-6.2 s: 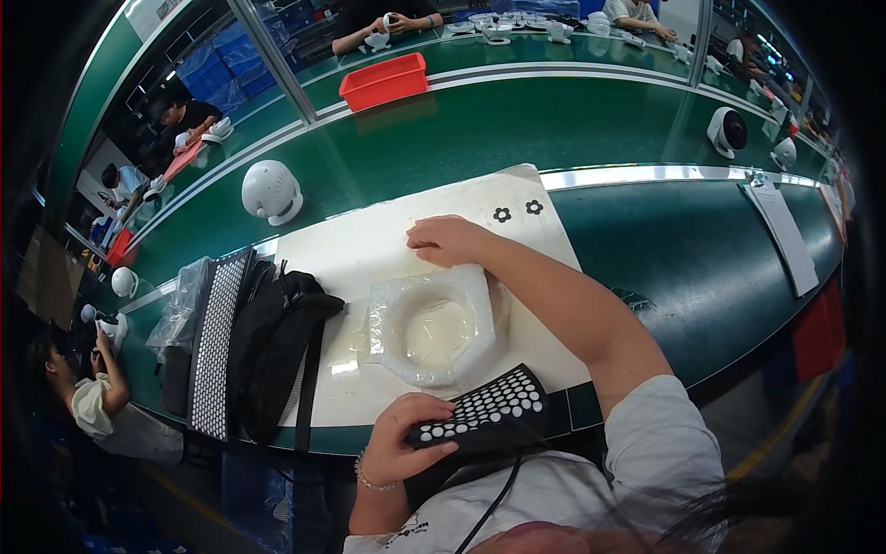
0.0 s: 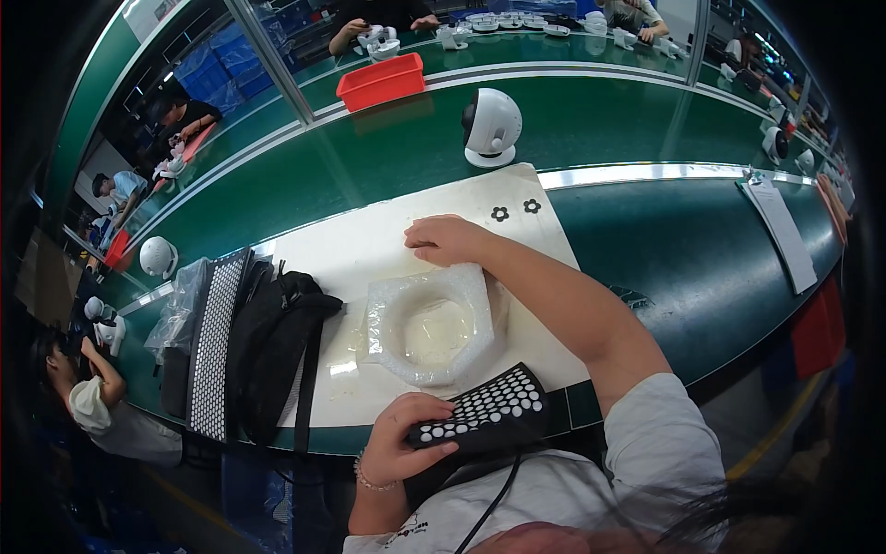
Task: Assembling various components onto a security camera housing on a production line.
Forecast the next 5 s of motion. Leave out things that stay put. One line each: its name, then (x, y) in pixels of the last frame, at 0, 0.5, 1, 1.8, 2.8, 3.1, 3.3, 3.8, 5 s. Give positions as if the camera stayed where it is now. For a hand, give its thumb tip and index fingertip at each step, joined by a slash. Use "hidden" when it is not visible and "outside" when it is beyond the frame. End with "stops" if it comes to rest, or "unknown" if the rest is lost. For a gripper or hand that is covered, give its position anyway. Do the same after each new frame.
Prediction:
black sheet of adhesive pads: (482, 414) (482, 414) (484, 414) (486, 413) (456, 416) (459, 414) (456, 414) (464, 421) (484, 405)
white security camera housing: (491, 126) (491, 126) (491, 126) (543, 119) (427, 319) stops
right hand: (417, 251)/(412, 245) (418, 252)/(412, 246) (418, 252)/(411, 245) (533, 142)/(542, 130) (506, 406)/(498, 364) (501, 406)/(497, 379) (498, 372)/(492, 360) (495, 396)/(479, 369) (441, 283)/(378, 260)

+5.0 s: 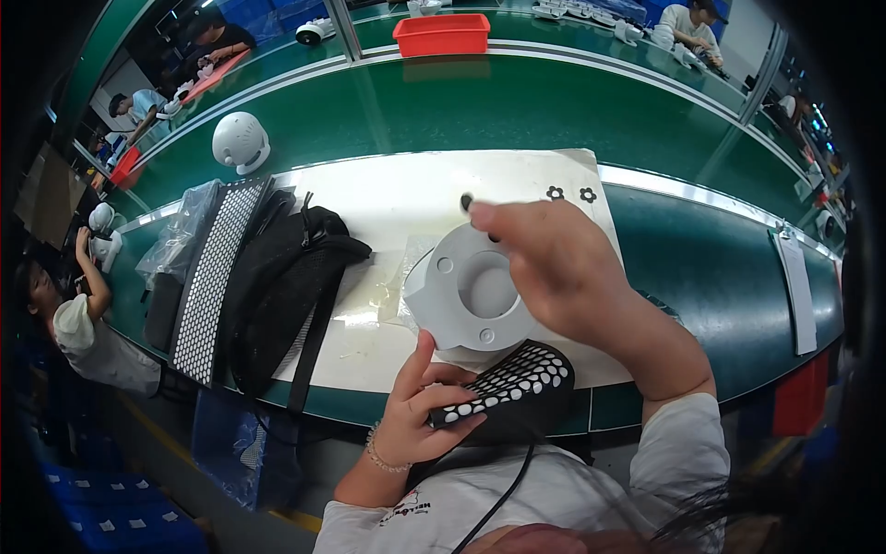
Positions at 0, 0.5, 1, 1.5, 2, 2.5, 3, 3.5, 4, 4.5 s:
black sheet of adhesive pads: (512, 391) (513, 392) (511, 390) (513, 392) (513, 393) (511, 396) (508, 394) (503, 398) (478, 397) (506, 395)
round black rubber pad: (467, 202) (455, 168) (427, 206) (444, 226) (430, 227) (433, 262) (443, 266) stops
right hand: (514, 252)/(470, 209) (482, 252)/(465, 177) (467, 267)/(434, 216) (489, 280)/(455, 232) (469, 273)/(438, 233) (489, 291)/(451, 274) (505, 334)/(508, 329) (516, 353)/(508, 333) (517, 396)/(513, 394) (540, 333)/(546, 323)

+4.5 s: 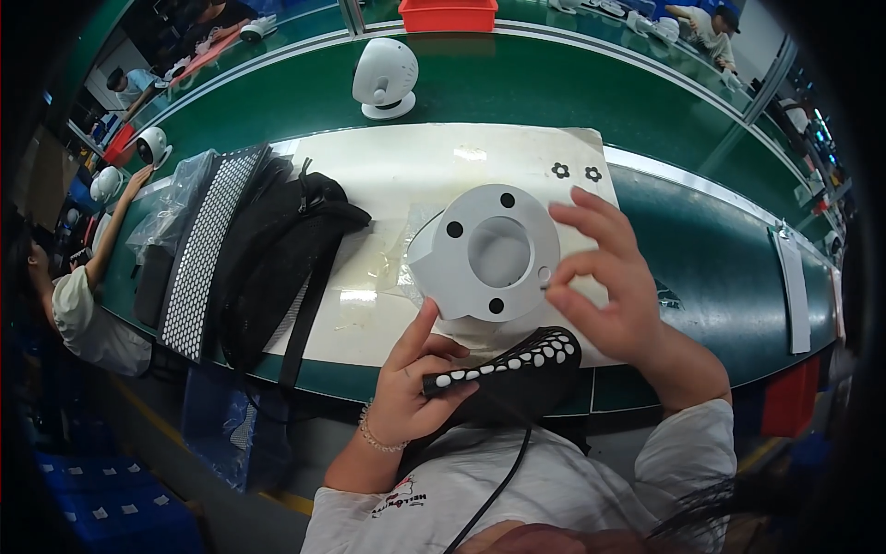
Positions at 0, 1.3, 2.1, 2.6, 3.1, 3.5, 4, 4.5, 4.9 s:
black sheet of adhesive pads: (509, 371) (510, 372) (511, 367) (515, 369) (512, 370) (496, 363) (485, 368) (489, 373) (482, 375)
white security camera housing: (485, 255) (500, 253) (670, 119) (732, 149) stops
white security camera housing: (385, 78) (385, 78) (385, 78) (509, 69) (505, 139) (488, 264) (479, 263) stops
left hand: (471, 385)/(457, 372) (470, 384)/(457, 370) (471, 389)/(463, 373) (473, 393)/(467, 369) (465, 390)/(466, 369) (456, 378)/(446, 365) (454, 379)/(433, 351) (454, 379)/(437, 365) (462, 385)/(452, 370)
right hand: (550, 306)/(557, 295) (553, 261)/(540, 252) (637, 150)/(633, 144) (477, 128)/(492, 106) (527, 118)/(530, 134) (542, 300)/(534, 279) (537, 355)/(538, 336) (542, 349)/(542, 337) (532, 366)/(521, 359)

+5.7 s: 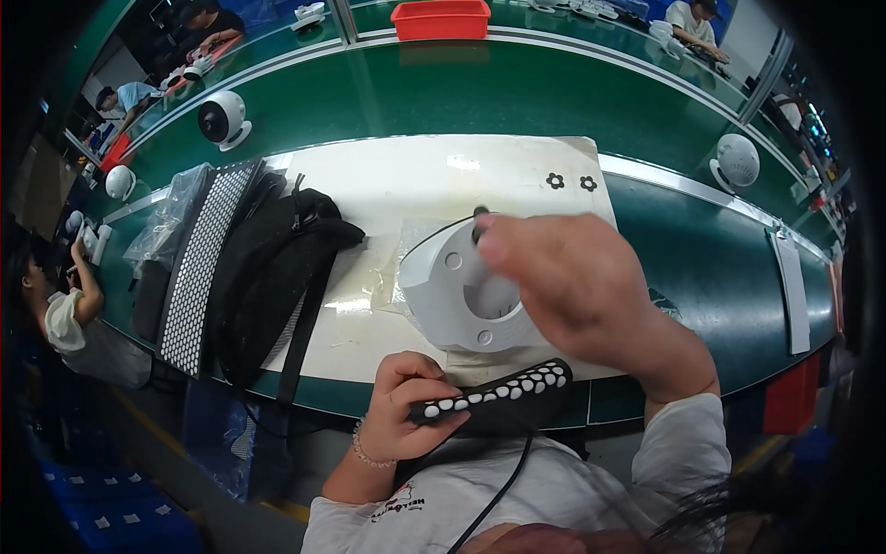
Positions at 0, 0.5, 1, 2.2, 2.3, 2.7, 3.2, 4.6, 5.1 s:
black sheet of adhesive pads: (498, 397) (499, 398) (498, 399) (498, 395) (501, 397) (492, 391) (467, 391) (497, 389) (500, 393)
white security camera housing: (468, 285) (468, 285) (468, 285) (468, 285) (468, 285) (468, 285) (468, 285) (468, 285) (492, 288)
round black rubber pad: (479, 235) (514, 234) (514, 234) (514, 234) (514, 234) (514, 234) (514, 234) (514, 234) (526, 230)
round black rubber pad: (480, 212) (503, 196) (551, 162) (460, 256) (460, 256) (460, 256) (460, 256) (460, 256) (471, 260)
round black rubber pad: hidden hidden hidden hidden (489, 323) (487, 334) (486, 338) (486, 338) (506, 336)
right hand: (526, 277)/(481, 233) (562, 291)/(498, 243) (532, 258)/(537, 171) (505, 302)/(482, 285) (507, 326)/(501, 316) (506, 337)/(505, 328) (501, 395)/(501, 386) (546, 320)/(553, 308) (553, 296)/(540, 269)

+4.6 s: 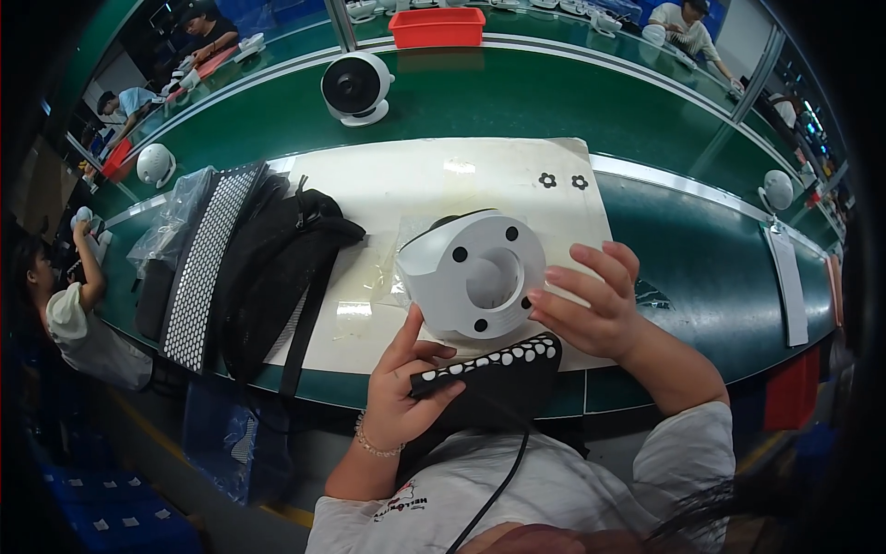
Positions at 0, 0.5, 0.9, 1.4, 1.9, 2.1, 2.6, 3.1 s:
white security camera housing: (471, 276) (484, 269) (609, 123) (621, 104) (696, 136) stops
round black rubber pad: (480, 325) (498, 318) hidden hidden hidden hidden hidden hidden
left hand: (461, 385)/(442, 375) (462, 389)/(443, 374) (465, 388)/(446, 371) (455, 389)/(438, 373) (457, 373)/(445, 364) (455, 366)/(449, 350) (453, 366)/(444, 353) (463, 370)/(459, 338)
right hand: (539, 308)/(544, 294) (544, 283)/(532, 260) (624, 123)/(626, 107) (590, 141)/(591, 136) (592, 174)/(592, 169) (600, 171)/(602, 169) stops

